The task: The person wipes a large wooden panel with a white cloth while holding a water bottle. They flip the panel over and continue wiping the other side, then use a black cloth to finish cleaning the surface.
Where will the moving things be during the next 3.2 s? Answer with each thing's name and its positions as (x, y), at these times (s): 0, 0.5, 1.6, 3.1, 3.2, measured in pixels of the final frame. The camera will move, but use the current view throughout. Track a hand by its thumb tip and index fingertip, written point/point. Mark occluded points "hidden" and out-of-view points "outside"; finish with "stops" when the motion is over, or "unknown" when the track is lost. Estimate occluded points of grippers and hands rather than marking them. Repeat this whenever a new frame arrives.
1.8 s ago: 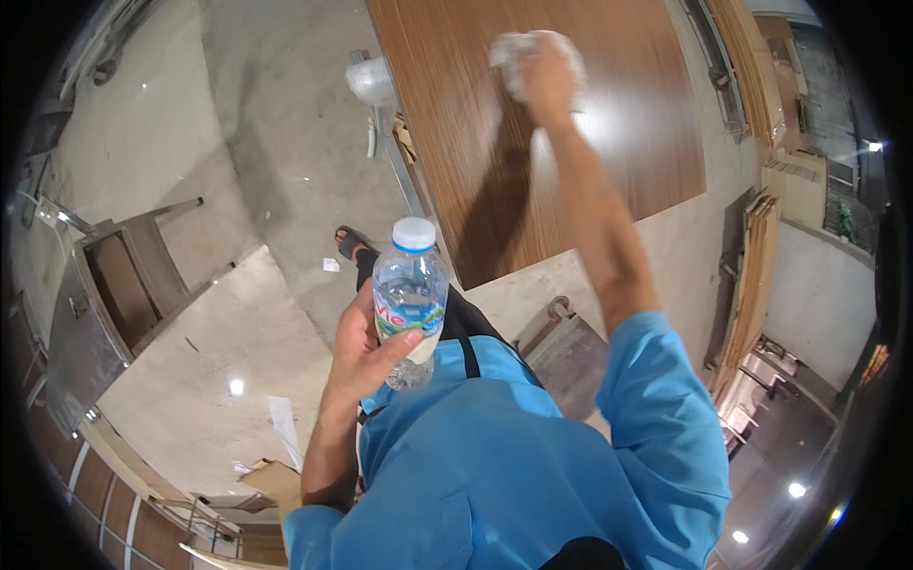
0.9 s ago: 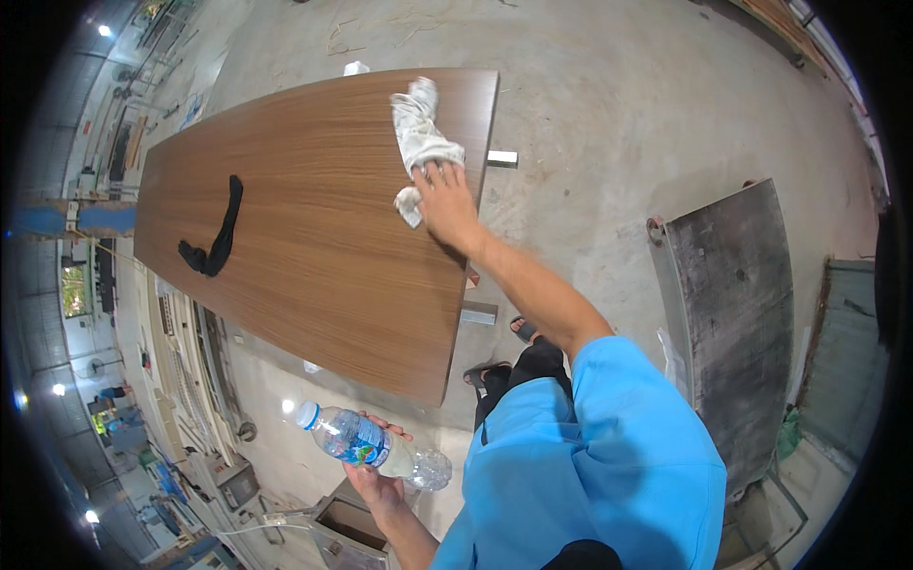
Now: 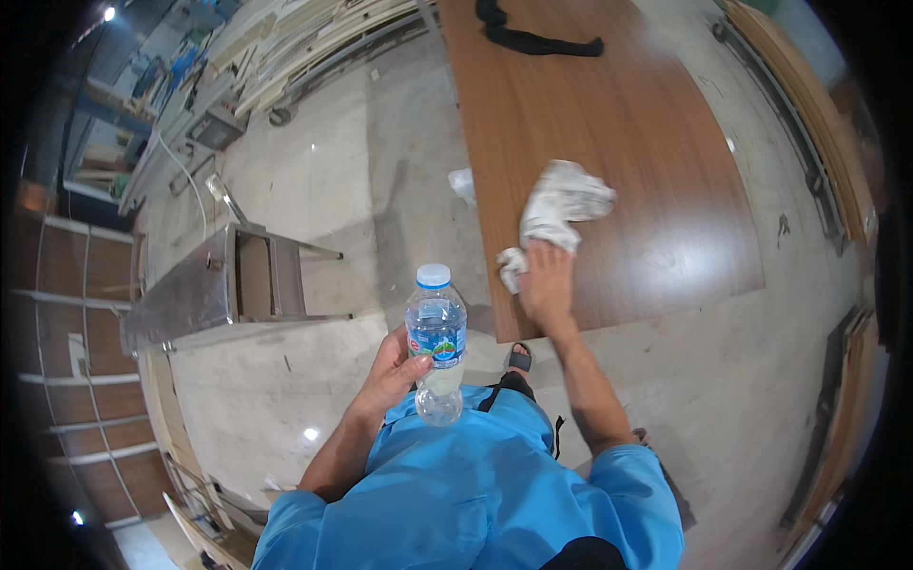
clear plastic water bottle: (437, 342) (352, 251) (356, 154) (365, 148) (371, 145)
white cloth: (556, 214) (502, 123) (497, 150) (485, 110) (493, 91)
left hand: (423, 357)/(441, 322) (341, 261)/(364, 242) (343, 155)/(365, 155) (352, 146)/(374, 148) (356, 145)/(380, 148)
right hand: (536, 265)/(543, 237) (497, 138)/(497, 116) (497, 163)/(501, 151) (478, 119)/(484, 93) (480, 106)/(482, 82)

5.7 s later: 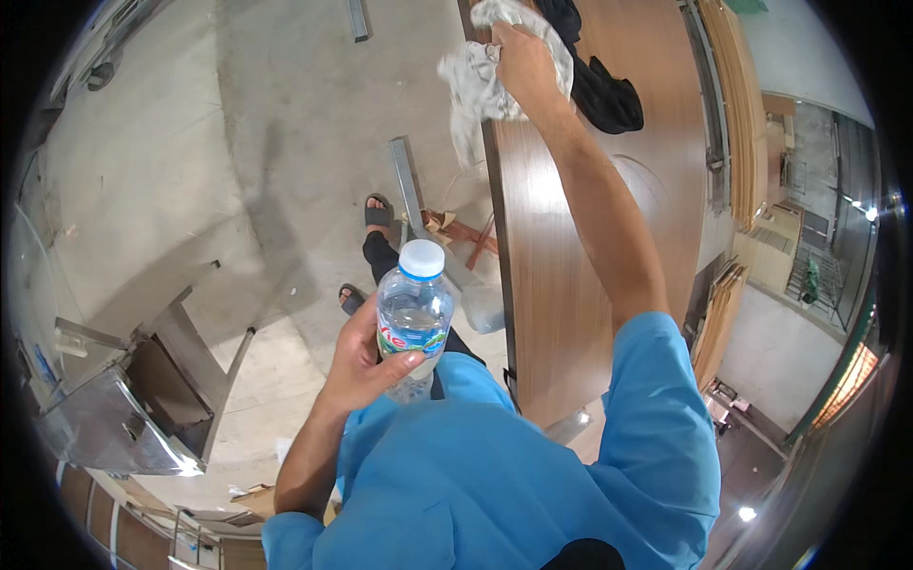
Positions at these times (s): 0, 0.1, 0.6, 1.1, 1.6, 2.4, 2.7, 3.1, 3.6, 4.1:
clear plastic water bottle: (414, 322) (414, 320) (430, 256) (445, 208) (454, 154) (500, 133) (510, 97) (473, 137) (408, 104) (428, 99)
white cloth: (496, 71) (495, 62) (517, 57) (523, 39) (625, 106) (623, 122) (626, 119) (588, 58) (561, 19) (546, 15)
black cloth: (595, 83) (595, 83) (595, 83) (597, 25) (690, 125) stops
left hand: (420, 361)/(410, 291) (420, 356)/(410, 285) (443, 295)/(422, 222) (468, 248)/(433, 177) (471, 177)/(451, 131) (509, 91)/(512, 124) (506, 53)/(518, 85) (481, 119)/(479, 129) (417, 118)/(413, 94) (440, 115)/(431, 86)
right hand: (510, 72)/(500, 60) (509, 58)/(500, 47) (508, 76)/(498, 54) (572, 35)/(572, 26) (524, 153)/(521, 129) (563, 181)/(574, 154) (568, 177)/(576, 150) outside outside (468, 8)/outside

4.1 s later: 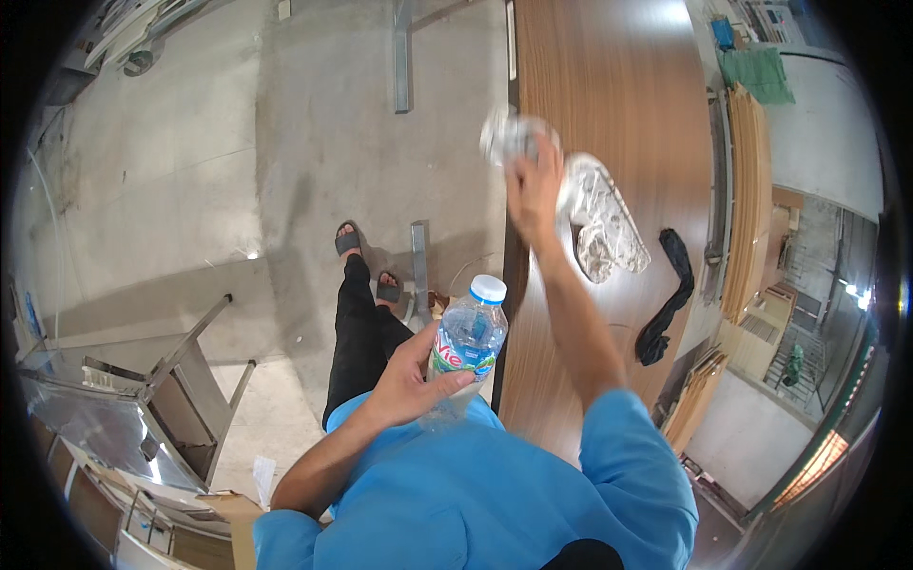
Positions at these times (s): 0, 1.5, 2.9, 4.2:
clear plastic water bottle: (465, 349) (421, 195) (491, 158) (467, 156)
white cloth: (582, 199) (588, 202) (522, 36) (524, 26)
left hand: (473, 378)/(469, 325) (422, 207)/(432, 183) (498, 162)/(497, 157) (469, 178)/(467, 151)
right hand: (513, 173)/(511, 160) (657, 201)/(662, 182) (545, 57)/(533, 32) (544, 48)/(525, 28)

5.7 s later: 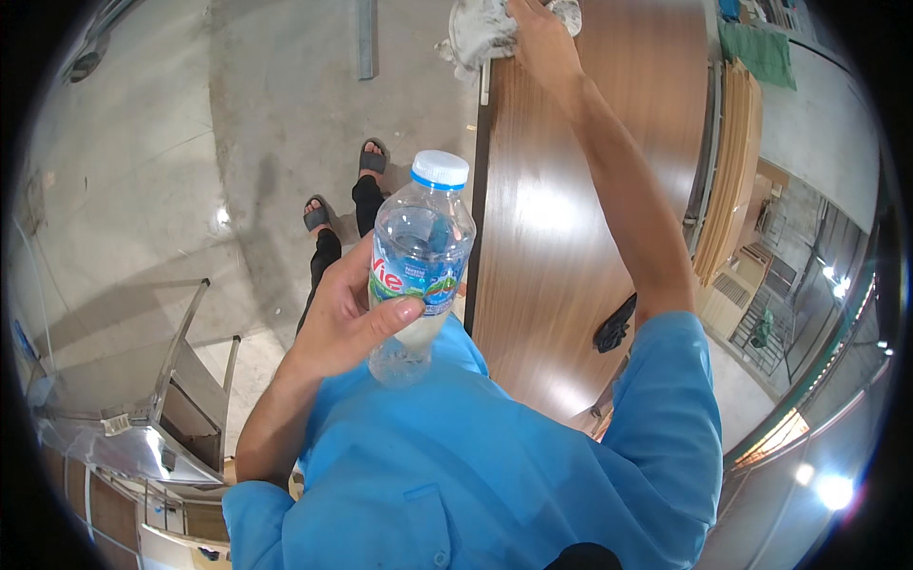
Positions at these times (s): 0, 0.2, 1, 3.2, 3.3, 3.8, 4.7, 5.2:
clear plastic water bottle: (419, 264) (408, 270) (401, 301) (335, 289) (336, 253) (417, 80) outside outside
white cloth: (496, 26) (495, 61) (500, 124) (518, 133) outside (503, 92) (551, 86) outside
left hand: (421, 314)/(424, 233) (414, 314)/(418, 238) (404, 328)/(408, 274) (328, 315)/(343, 261) (334, 278)/(345, 225) (416, 79)/(423, 70) outside outside
right hand: (521, 54)/(510, 36) (519, 66)/(502, 40) (510, 191)/(509, 176) (473, 170)/(499, 144) outside (523, 75)/(520, 55) (523, 91)/(544, 76) outside

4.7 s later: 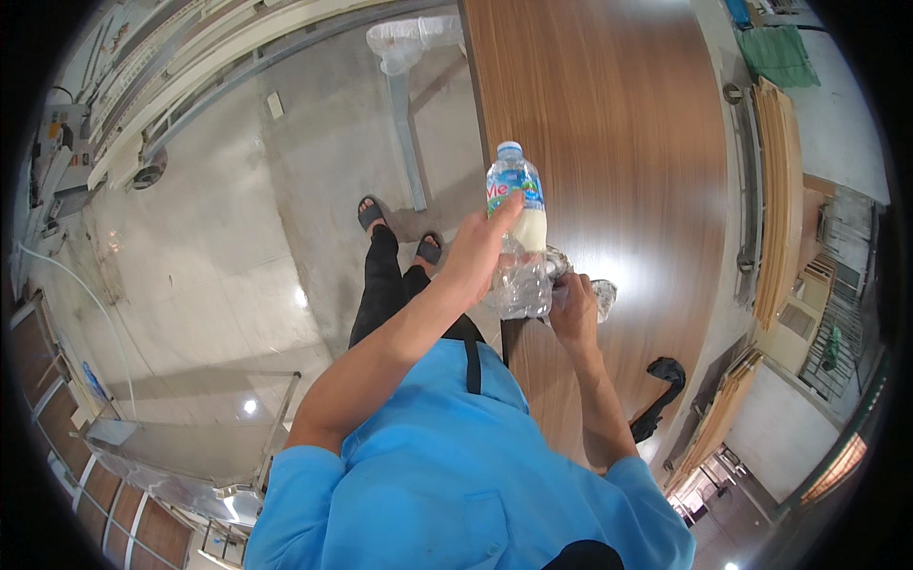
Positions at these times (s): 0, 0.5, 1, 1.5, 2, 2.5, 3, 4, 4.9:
clear plastic water bottle: (516, 228) (476, 254) (439, 286) (436, 253) (435, 272) (432, 296) (425, 294) (422, 293) (427, 280)
white cloth: (565, 285) (526, 191) (477, 116) (487, 119) (510, 169) (503, 210) (504, 151) (643, 134) (500, 114)
left hand: (514, 193)/(531, 211) (482, 243)/(489, 237) (440, 325)/(442, 263) (431, 297)/(434, 231) (436, 313)/(427, 242) (435, 343)/(433, 268) (426, 340)/(426, 278) (423, 340)/(424, 272) (423, 322)/(423, 263)
right hand: (542, 294)/(559, 276) (525, 186)/(518, 166) (503, 100)/(504, 94) (530, 140)/(523, 132) (523, 177)/(514, 170) (528, 199)/(514, 188) (527, 174)/(516, 157) (650, 167)/(661, 167) (470, 120)/(492, 83)

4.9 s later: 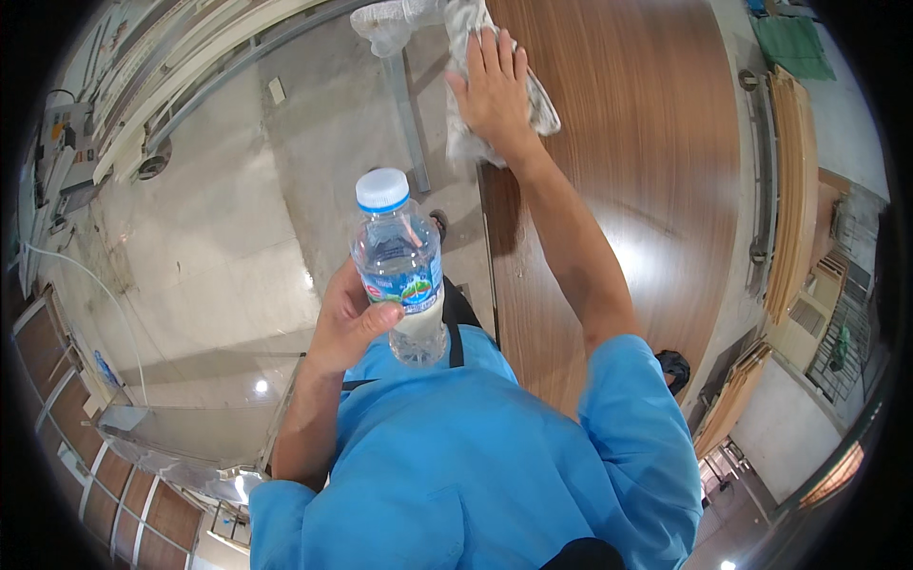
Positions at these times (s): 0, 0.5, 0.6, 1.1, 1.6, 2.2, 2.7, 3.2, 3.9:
clear plastic water bottle: (401, 269) (391, 201) (385, 190) (391, 171) (393, 182) (368, 184) (373, 179) (374, 192) (383, 159)
white cloth: (492, 93) (530, 34) (561, 20) (504, 47) (507, 60) (511, 59) (508, 50) (490, 97) (472, 11)
left hand: (391, 314)/(402, 250) (377, 236)/(395, 193) (369, 222)/(391, 177) (377, 207)/(402, 164) (381, 220)/(401, 171) (349, 214)/(376, 171) (354, 211)/(377, 174) (364, 230)/(377, 175) (373, 195)/(391, 147)
right hand: (461, 99)/(483, 61) (541, 33)/(570, 14) (567, 44)/(581, 26) (554, 72)/(547, 59) (544, 73)/(535, 61) (549, 59)/(542, 45) (529, 59)/(520, 42) (506, 97)/(488, 81) outside

